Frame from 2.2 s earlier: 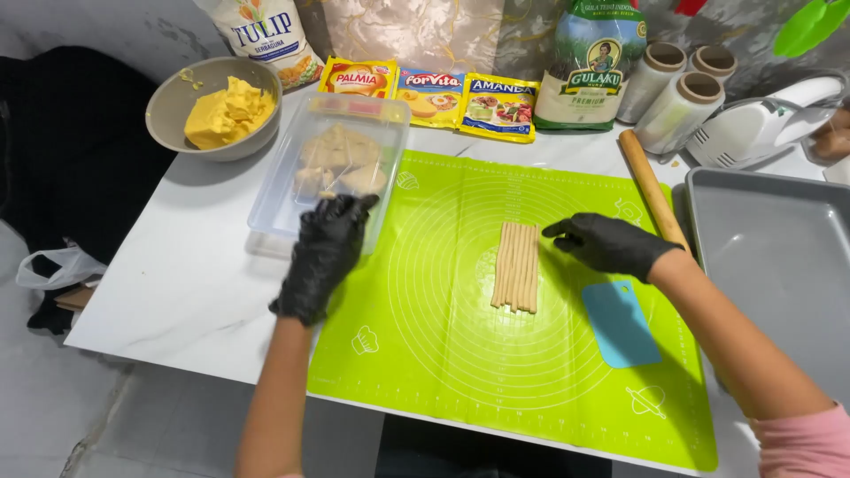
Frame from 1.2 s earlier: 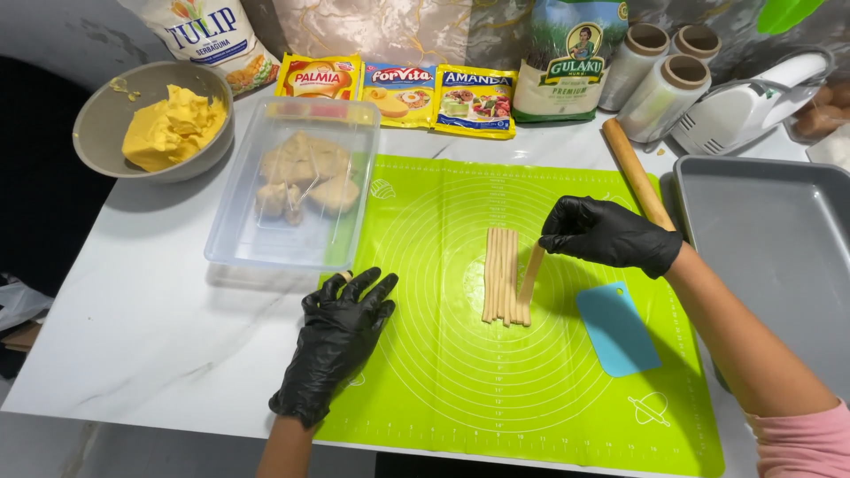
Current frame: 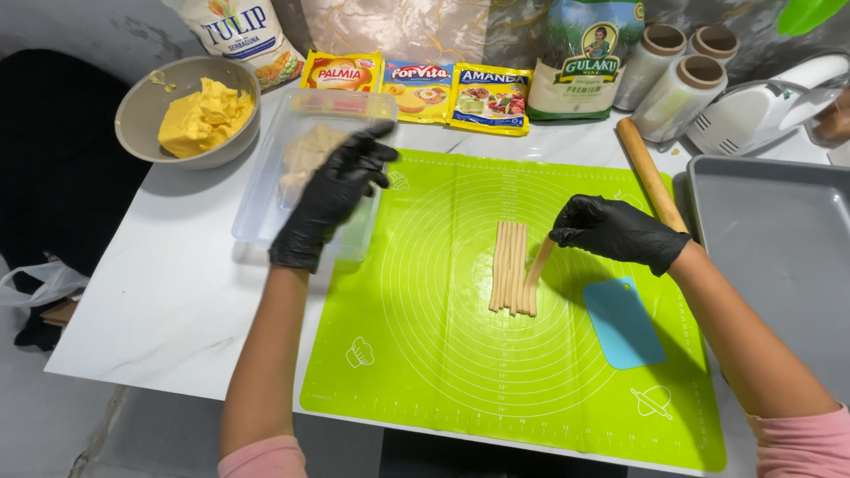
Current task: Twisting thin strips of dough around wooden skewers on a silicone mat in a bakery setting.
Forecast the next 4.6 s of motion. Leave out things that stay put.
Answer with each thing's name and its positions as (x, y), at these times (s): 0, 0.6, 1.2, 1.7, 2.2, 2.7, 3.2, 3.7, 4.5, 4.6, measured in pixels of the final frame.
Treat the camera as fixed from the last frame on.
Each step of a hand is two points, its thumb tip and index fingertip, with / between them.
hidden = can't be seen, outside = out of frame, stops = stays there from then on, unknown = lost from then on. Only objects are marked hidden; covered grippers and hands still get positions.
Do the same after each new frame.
thin dough strip: (535, 271) (540, 275) (563, 286) (486, 203) (403, 188) stops
thin dough strip: (497, 266) (497, 266) (497, 266) (497, 266) (497, 266) (498, 270) (493, 279) (465, 260) (447, 175) (447, 175)
left hand: (380, 161)/(383, 124) (536, 237)/(538, 233) (525, 269)/(544, 249) (393, 334)/(397, 301) (384, 334)/(388, 305) stops
right hand: (563, 235)/(556, 229) (572, 243)/(572, 238) (596, 269)/(594, 255) (489, 189)/(498, 183) (426, 142)/(431, 133) (499, 232)/(503, 234) (500, 249)/(498, 243) (467, 244)/(453, 222) (489, 166)/(480, 157) (493, 190)/(491, 188)

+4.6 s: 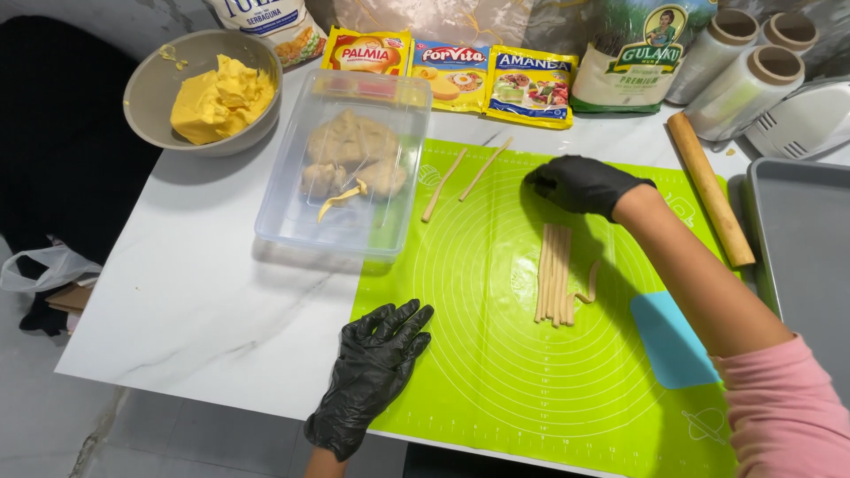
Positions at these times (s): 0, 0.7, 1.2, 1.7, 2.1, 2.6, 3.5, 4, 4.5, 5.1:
thin dough strip: (549, 272) (550, 275) (556, 280) (549, 285) (552, 269) (616, 295) (542, 179) (485, 168) (497, 174) (500, 177)
thin dough strip: (543, 272) (544, 275) (549, 280) (539, 286) (538, 274) (485, 243) (446, 277) (446, 276) (442, 274) (456, 275)
left hand: (418, 340)/(427, 308) (419, 339)/(427, 308) (419, 341)/(427, 311) (560, 307)/(551, 277) (534, 247)/(536, 233) (457, 219)/(486, 199) (425, 253)/(459, 250) (427, 249)/(462, 250) (424, 249)/(456, 248) (408, 235)/(465, 256)
right hand: (535, 188)/(530, 185) (540, 221)/(543, 232) (553, 238)/(535, 233) (540, 278)/(532, 261) (576, 259)/(562, 237) (672, 280)/(668, 251) (531, 163)/(524, 140) (470, 143)/(463, 123) (507, 132)/(508, 111) (438, 261)/(410, 240)

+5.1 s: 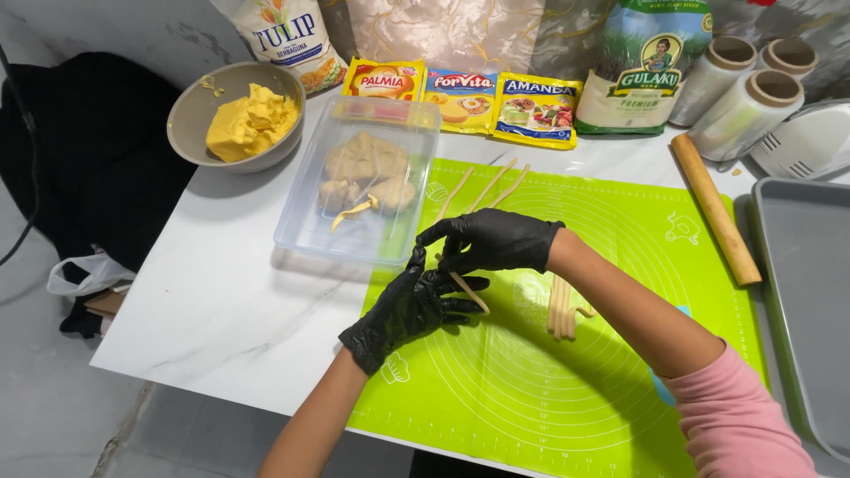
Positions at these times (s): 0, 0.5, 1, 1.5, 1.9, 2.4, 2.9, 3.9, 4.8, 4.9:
thin dough strip: (464, 284) (522, 240) (514, 207) (535, 192) stops
thin dough strip: (556, 299) (556, 299) (556, 299) (556, 299) (557, 289) (556, 316) (579, 248) (548, 203) stops
thin dough strip: (587, 311) (587, 311) (587, 311) (587, 311) (587, 311) (587, 311) (587, 311) (587, 311) (632, 270) (627, 253)
left hand: (420, 246)/(473, 267) (420, 244)/(475, 261) (422, 249)/(474, 265) (425, 250)/(477, 266) (427, 251)/(476, 267) (428, 253)/(477, 269) (433, 254)/(479, 271) stops
right hand: (446, 270)/(420, 249) (528, 225)/(514, 208) (527, 178)/(528, 165) (594, 196)/(598, 191) (562, 252)/(561, 242) (557, 308)/(551, 300) (600, 225)/(587, 208) (600, 274)/(597, 260) (662, 256)/(637, 222) (655, 238)/(634, 206)

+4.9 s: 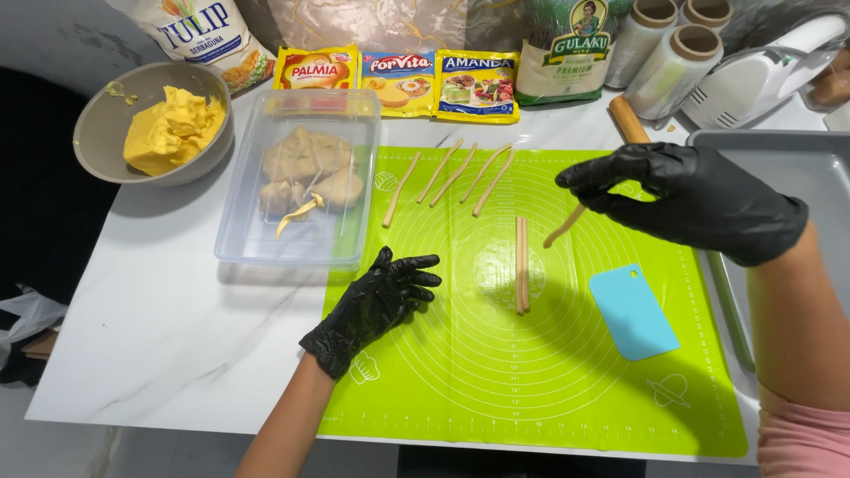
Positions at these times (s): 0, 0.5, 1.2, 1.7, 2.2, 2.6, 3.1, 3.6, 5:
thin dough strip: (566, 224) (523, 175) (541, 172) stops
thin dough strip: (525, 264) (525, 264) (525, 264) (524, 264) (581, 266) (579, 174) (562, 186) stops
blue plastic dough scraper: (634, 312) (634, 312) (634, 312) (634, 312) (634, 312) (634, 312) (634, 312) (635, 295) (699, 280)
right hand: (591, 205)/(567, 175) (548, 144)/(538, 127) (522, 228)/(501, 189) (539, 232)/(517, 184) (612, 242)/(592, 170) (593, 162)/(575, 109) (602, 200)/(596, 172) (615, 331)/(602, 296) (514, 224)/(508, 219)

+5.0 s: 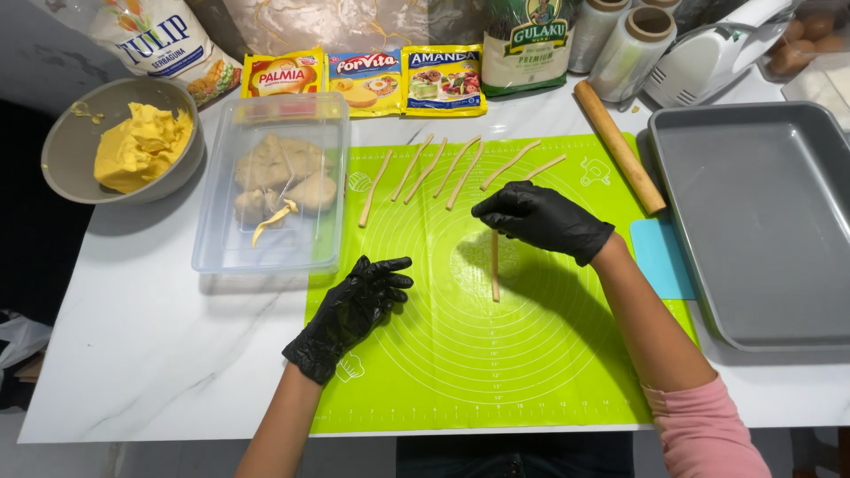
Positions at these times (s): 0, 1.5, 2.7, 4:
left hand: (362, 261)/(405, 260) (445, 288)/(439, 253) (434, 280)/(432, 258) (501, 344)/(495, 260)
right hand: (485, 217)/(479, 212) (530, 273)/(523, 264) (557, 275)/(550, 258) (499, 333)/(489, 262)

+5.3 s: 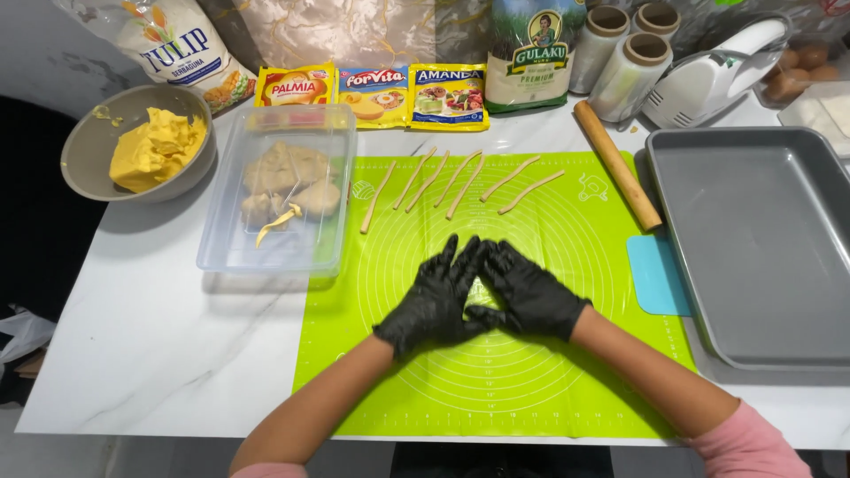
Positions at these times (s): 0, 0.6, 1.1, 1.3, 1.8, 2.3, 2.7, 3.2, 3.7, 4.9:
thin dough strip: (478, 272) (483, 258) (482, 269) (489, 293) (486, 287) (482, 279) (480, 277) (486, 273) (487, 294) (496, 316)
left hand: (496, 323)/(484, 244) (474, 294)/(468, 236) (441, 299)/(435, 249) (437, 359)/(437, 307) (409, 352)/(407, 305) (458, 311)/(453, 264) (435, 306)/(432, 259) (431, 304)/(431, 259) (408, 325)/(424, 309) (436, 385)/(439, 333)
right hand: (471, 313)/(468, 248) (495, 287)/(491, 233) (526, 292)/(526, 239) (548, 340)/(539, 290) (569, 330)/(566, 276) (512, 309)/(509, 255) (525, 286)/(524, 237) (540, 284)/(539, 234) (563, 289)/(555, 266) (559, 333)/(550, 284)

